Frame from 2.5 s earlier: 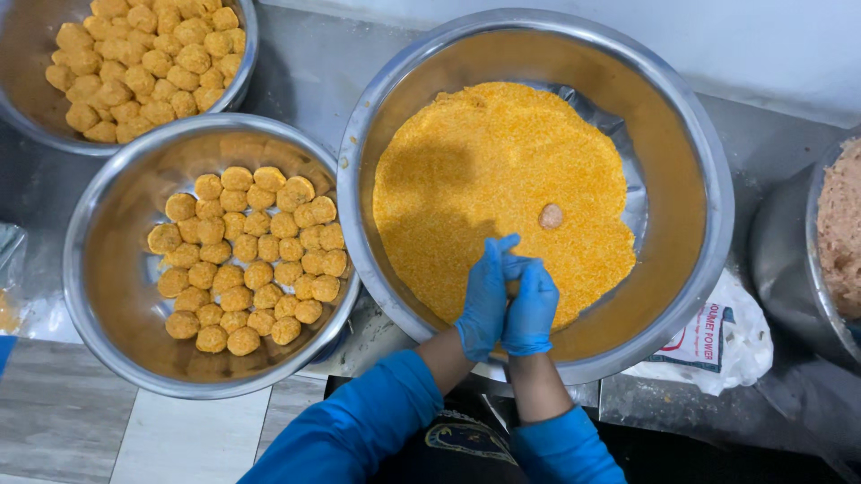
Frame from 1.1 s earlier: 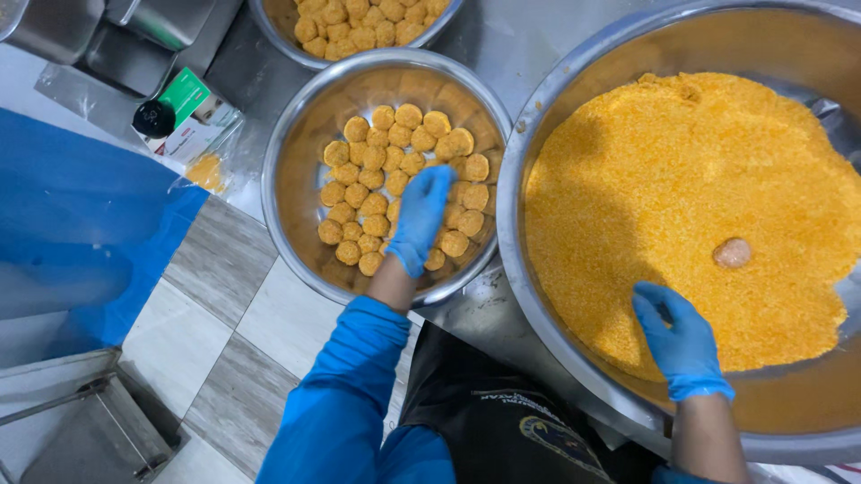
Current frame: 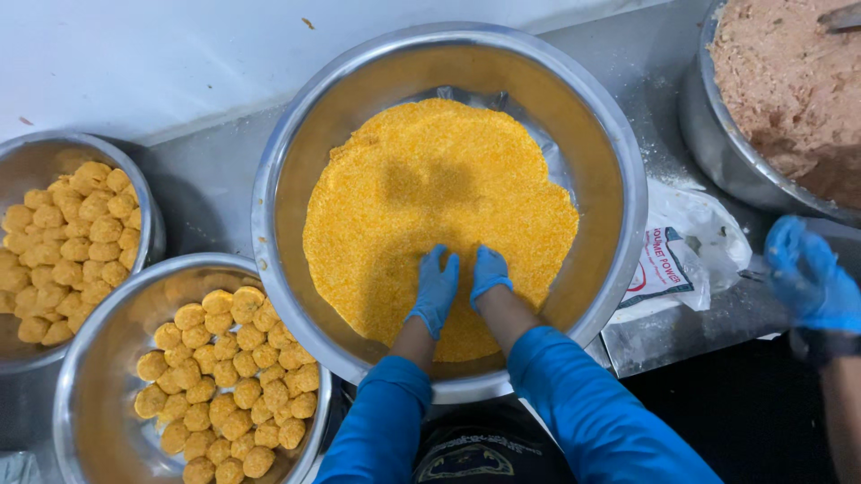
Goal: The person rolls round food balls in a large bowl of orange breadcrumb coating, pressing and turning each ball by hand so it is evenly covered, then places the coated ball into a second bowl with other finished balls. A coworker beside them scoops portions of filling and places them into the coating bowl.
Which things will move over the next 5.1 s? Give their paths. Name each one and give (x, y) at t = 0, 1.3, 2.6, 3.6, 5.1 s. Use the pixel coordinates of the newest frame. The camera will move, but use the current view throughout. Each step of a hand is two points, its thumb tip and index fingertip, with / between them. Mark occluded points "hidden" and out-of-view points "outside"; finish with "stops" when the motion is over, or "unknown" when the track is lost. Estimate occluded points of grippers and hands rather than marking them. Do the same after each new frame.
round ball of meat filling: hidden (452, 295) (436, 294) (436, 300) (395, 305)
left hand: (456, 252)/(447, 242) (430, 270)/(456, 277) (404, 277)/(444, 264) (405, 272)/(450, 273) (371, 281)/(393, 275)
right hand: (480, 234)/(473, 240) (480, 272)/(447, 273) (429, 302)/(433, 280) (485, 267)/(446, 262) (480, 270)/(459, 267)

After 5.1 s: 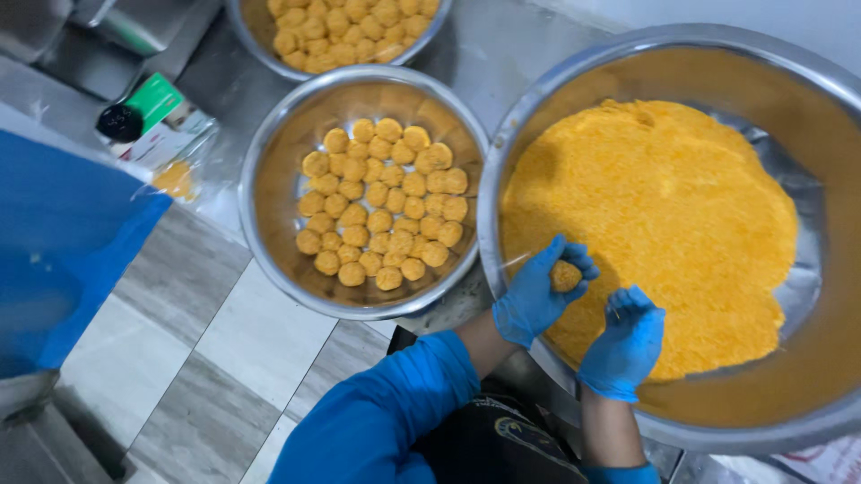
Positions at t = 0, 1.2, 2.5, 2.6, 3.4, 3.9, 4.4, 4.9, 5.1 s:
left hand: (556, 238)/(580, 251) (515, 214)/(524, 213) (552, 300)/(562, 290) (555, 290)/(566, 289) (557, 279)/(562, 277) (558, 281)/(562, 278) (552, 274)/(553, 272) (551, 272)/(555, 272) (547, 269)/(548, 268)
right hand: (658, 315)/(636, 295) (541, 297)/(536, 293) (550, 316)/(563, 288) (554, 311)/(567, 287) (555, 290)/(560, 282) (549, 288)/(558, 282) stops

